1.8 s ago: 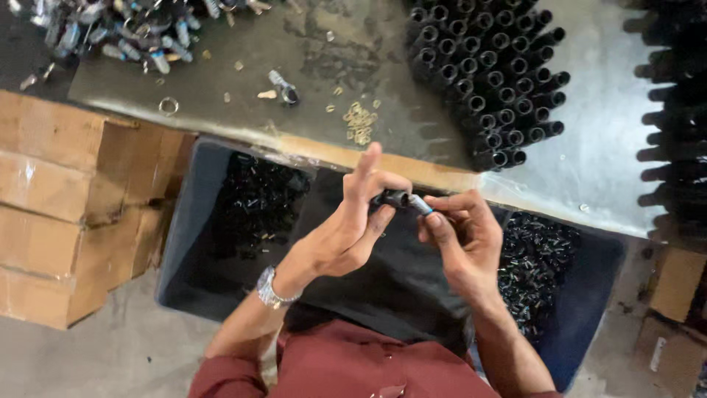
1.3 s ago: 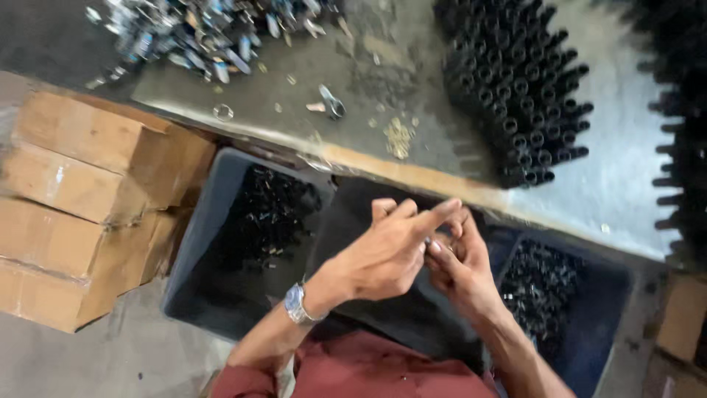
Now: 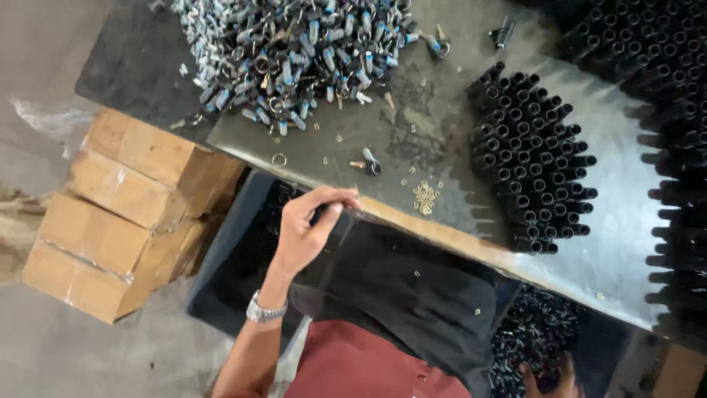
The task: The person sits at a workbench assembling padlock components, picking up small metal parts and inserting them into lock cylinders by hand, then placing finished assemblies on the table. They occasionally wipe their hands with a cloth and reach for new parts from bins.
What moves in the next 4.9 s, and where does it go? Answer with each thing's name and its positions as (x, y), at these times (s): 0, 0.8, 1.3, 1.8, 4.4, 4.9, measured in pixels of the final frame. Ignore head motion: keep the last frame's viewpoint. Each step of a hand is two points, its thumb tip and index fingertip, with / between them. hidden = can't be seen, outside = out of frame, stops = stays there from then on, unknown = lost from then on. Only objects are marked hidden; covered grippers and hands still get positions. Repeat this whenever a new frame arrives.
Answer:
blue-grey cloth: hidden outside outside (690, 248) hidden hidden
left hand: (339, 207)/(352, 195) (406, 149)/(411, 124) (381, 230)/(417, 152) (357, 174)/(437, 103) unknown
right hand: (535, 330)/(564, 326) outside unknown

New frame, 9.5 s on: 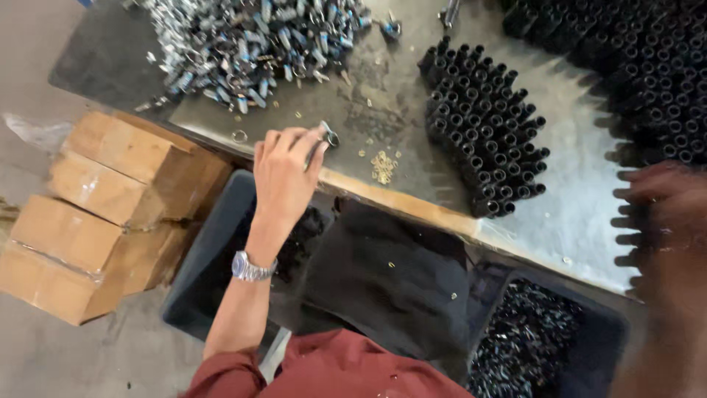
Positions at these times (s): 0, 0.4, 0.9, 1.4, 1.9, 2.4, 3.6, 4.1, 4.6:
silver lock cylinder with key: (329, 135) (328, 134) (307, 141) (301, 165) (411, 226) (430, 246) hidden hidden hidden
left hand: (326, 149)/(321, 130) (329, 139)/(322, 132) (291, 137)/(291, 124) (314, 173)/(313, 160) (401, 223)/(407, 223) (417, 249)/(417, 242) (402, 257)/(413, 208) (332, 137)/(345, 123) (320, 128)/(323, 119)
right hand: (567, 210)/(591, 178) (396, 191)/(407, 161) (432, 205)/(437, 202) (393, 226)/(391, 216) (430, 229)/(432, 220) (430, 252)/(434, 229) (412, 248)/(417, 242) (393, 197)/(396, 171) (434, 227)/(436, 216)

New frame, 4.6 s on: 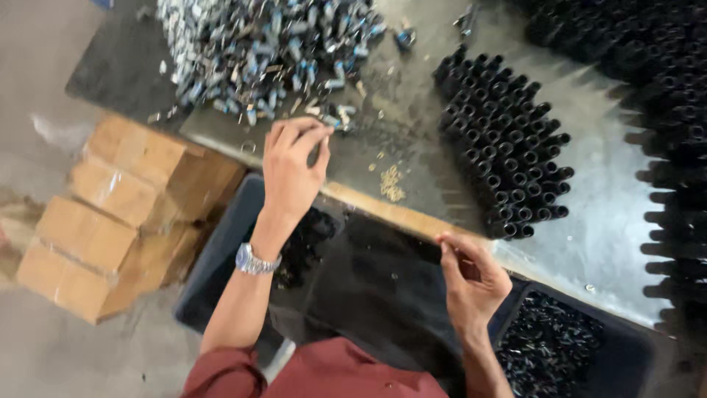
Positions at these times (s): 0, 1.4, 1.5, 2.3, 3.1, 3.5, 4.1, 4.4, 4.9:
silver lock cylinder with key: hidden (433, 283) (445, 287) (473, 258) hidden hidden hidden hidden hidden
heap of keyed lock cylinders: (271, 53) (271, 53) (271, 53) (271, 53) (271, 53) (257, 10) (283, 32) (289, 94) (289, 94)
left hand: (329, 142)/(332, 132) (421, 289)/(416, 283) (426, 235)/(425, 236) (440, 239)/(443, 225) (268, 157)/(259, 118) (294, 44)/(261, 15) (281, 127)/(281, 120) (276, 152)/(276, 141) (310, 156)/(311, 144)
right hand: (447, 247)/(449, 235) (438, 288)/(440, 271) (454, 289)/(454, 277) (478, 271)/(477, 262) (360, 119)/(353, 90) outside outside outside (338, 15)/(363, 24)

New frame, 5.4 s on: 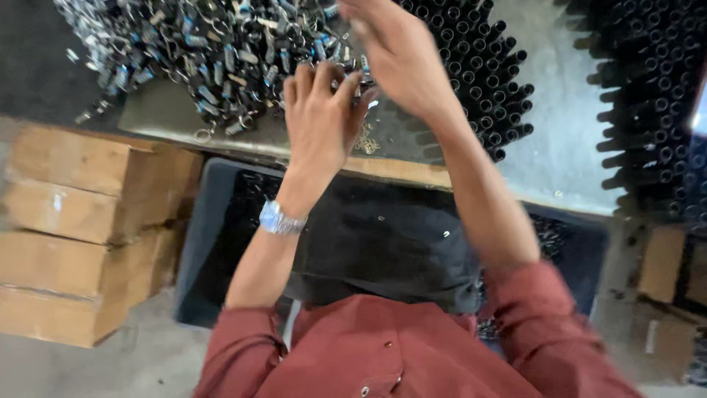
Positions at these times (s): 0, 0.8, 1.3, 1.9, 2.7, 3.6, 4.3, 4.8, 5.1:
silver lock cylinder with key: hidden (345, 141) (386, 190) (423, 202) (476, 215) hidden hidden hidden hidden
silver lock cylinder with key: hidden hidden hidden hidden hidden hidden hidden (342, 160) (349, 179)
left hand: (375, 91)/(359, 73) (351, 153)/(342, 138) (390, 198)/(381, 179) (412, 218)/(416, 200) (416, 113)/(403, 86) (411, 230)/(419, 221) (329, 123)/(332, 98) (360, 147)/(349, 145) (289, 166)/(287, 161)
right hand: (346, 7)/outside (376, 179)/(381, 143) (422, 184)/(425, 177) (430, 211)/(433, 205) (482, 214)/(477, 206) (423, 226)/(425, 224) (426, 201)/(428, 195) (406, 205)/(407, 189) (408, 208)/(405, 202)

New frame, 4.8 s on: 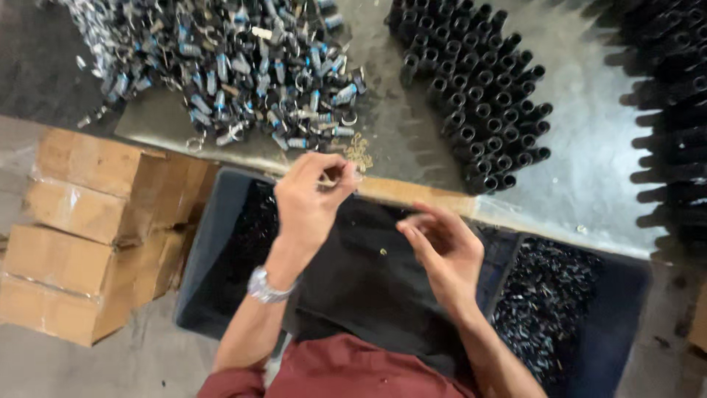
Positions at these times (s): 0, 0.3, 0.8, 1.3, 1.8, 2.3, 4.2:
silver lock cylinder with key: (335, 177) (342, 198) (354, 232) (365, 263) (411, 261) (441, 281) hidden
left hand: (356, 165)/(344, 161) (282, 181)/(280, 175) (356, 227)/(366, 212) (368, 269)/(367, 255) (406, 262)/(416, 258) (428, 253)/(433, 250) (307, 171)/(304, 156)
right hand: (406, 229)/(408, 211) (408, 232)/(406, 225) (431, 248)/(429, 241) (404, 270)/(401, 263) (426, 266)/(435, 260) (452, 283)/(453, 269) (371, 210)/(377, 183)

